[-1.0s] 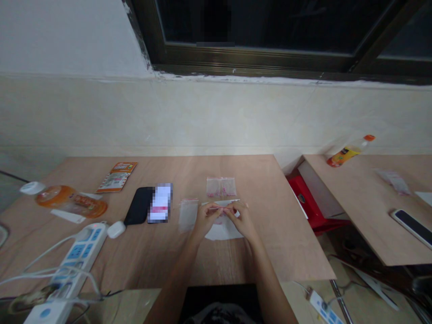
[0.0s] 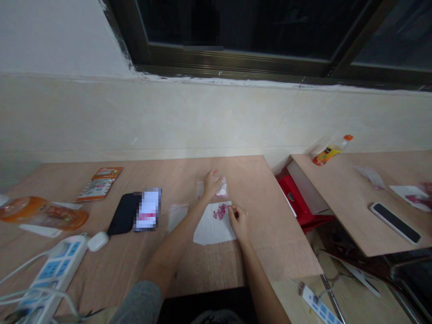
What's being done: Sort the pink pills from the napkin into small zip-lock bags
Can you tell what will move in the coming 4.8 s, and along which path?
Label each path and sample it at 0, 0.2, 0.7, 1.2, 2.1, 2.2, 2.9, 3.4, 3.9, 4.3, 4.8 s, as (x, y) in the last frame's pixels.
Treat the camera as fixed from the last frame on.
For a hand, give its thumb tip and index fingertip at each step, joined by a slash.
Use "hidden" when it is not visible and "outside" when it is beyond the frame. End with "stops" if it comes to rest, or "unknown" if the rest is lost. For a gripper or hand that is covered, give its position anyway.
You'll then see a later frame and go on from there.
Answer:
small clear zip-lock bag: (177, 216) (177, 216) (180, 212) (181, 213) (203, 216) stops
left hand: (221, 178)/(218, 172) (206, 179)/(204, 173) (187, 207)/(168, 201) (190, 207)/(171, 197) (210, 216)/(200, 201) (210, 217)/(201, 201) stops
right hand: (229, 208)/(227, 211) (229, 208)/(227, 211) (228, 209)/(227, 211) (228, 209)/(226, 211) (225, 217)/(224, 218) (225, 218)/(224, 218) (223, 217)/(223, 219) (224, 215)/(224, 219) (217, 211)/(216, 213) (221, 218)/(222, 219) (220, 213)/(221, 216)

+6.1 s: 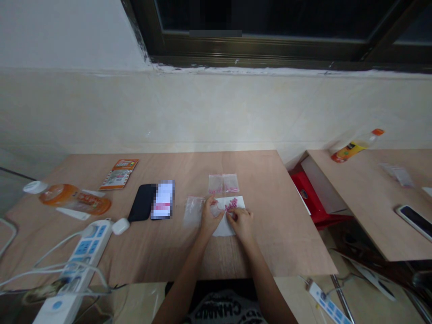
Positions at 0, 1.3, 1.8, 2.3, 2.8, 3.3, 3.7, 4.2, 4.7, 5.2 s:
left hand: (222, 211)/(215, 196) (222, 211)/(215, 197) (222, 211)/(215, 197) (221, 210)/(215, 197) (223, 210)/(213, 195) (211, 204)/(207, 195) (224, 212)/(215, 195) stops
right hand: (229, 213)/(228, 213) (228, 210)/(226, 208) (228, 211)/(226, 210) (224, 205)/(222, 207) (241, 207)/(239, 206) (237, 205)/(236, 208) (237, 207)/(236, 208) (237, 206)/(235, 208) (226, 204)/(224, 206) (234, 209)/(235, 211)

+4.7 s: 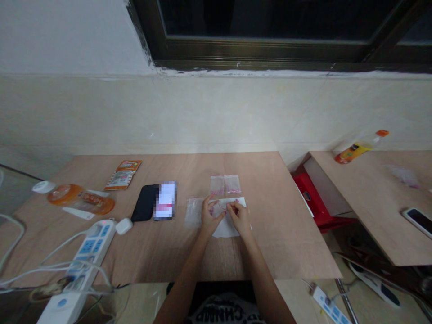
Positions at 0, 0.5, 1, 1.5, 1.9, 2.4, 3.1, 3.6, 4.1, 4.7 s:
small clear zip-lock bag: (217, 209) (216, 210) (216, 210) (218, 210) (218, 210) (225, 213) (227, 212) (225, 213) (212, 195) (217, 185)
left hand: (224, 212)/(213, 196) (224, 211)/(212, 197) (225, 212)/(212, 197) (223, 212)/(217, 199) (225, 211)/(217, 197) (218, 206)/(210, 198) (224, 209)/(213, 198) (228, 211)/(218, 198) (220, 198)/(210, 186) (215, 176)/(209, 167)
right hand: (228, 205)/(226, 208) (236, 210)/(237, 212) (235, 212)/(235, 213) (225, 208)/(224, 210) (227, 209)/(226, 211) (233, 208)/(232, 204) (233, 210)/(233, 201) (229, 212)/(229, 204) (236, 207)/(239, 194) (242, 207)/(241, 203)

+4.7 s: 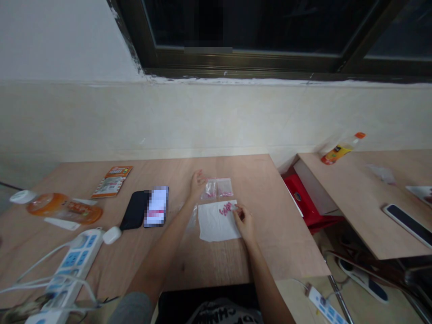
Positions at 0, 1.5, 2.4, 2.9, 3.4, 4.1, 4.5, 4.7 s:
small clear zip-lock bag: hidden (190, 210) (212, 212) stops
left hand: (207, 180)/(202, 171) (197, 208)/(184, 197) (222, 214)/(212, 199) (223, 214)/(215, 204) (217, 215)/(215, 204) stops
right hand: (234, 210)/(234, 206) (233, 211)/(232, 211) (231, 211)/(230, 212) (232, 211)/(231, 212) (219, 213)/(217, 214) (223, 212)/(219, 212) (227, 213)/(228, 214) (226, 214)/(228, 216)

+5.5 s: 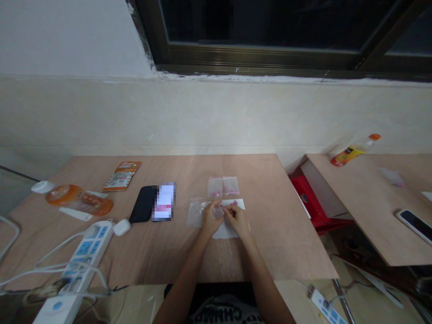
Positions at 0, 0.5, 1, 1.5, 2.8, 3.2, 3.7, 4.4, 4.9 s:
right hand: (224, 209)/(223, 211) (241, 205)/(239, 204) (240, 206)/(237, 204) (239, 206)/(238, 206) (239, 206)/(237, 205) (237, 207)/(236, 207) (238, 208)/(237, 209) (229, 207)/(228, 208) (237, 206)/(236, 207)

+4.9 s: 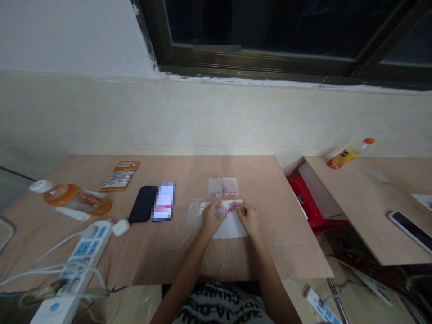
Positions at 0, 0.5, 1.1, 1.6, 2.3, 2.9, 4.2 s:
small clear zip-lock bag: (219, 212) (219, 212) (219, 213) (222, 211) (225, 208) stops
left hand: (223, 215)/(222, 204) (223, 215)/(222, 204) (222, 215)/(221, 204) (226, 215)/(222, 199) (219, 202)/(220, 205) (218, 200)/(217, 205) (226, 202)/(224, 206)
right hand: (236, 207)/(235, 208) (236, 206)/(236, 207) (227, 209)/(226, 210) (227, 212)/(227, 214) (233, 203)/(233, 195) (234, 203)/(233, 196) (236, 205)/(236, 196)

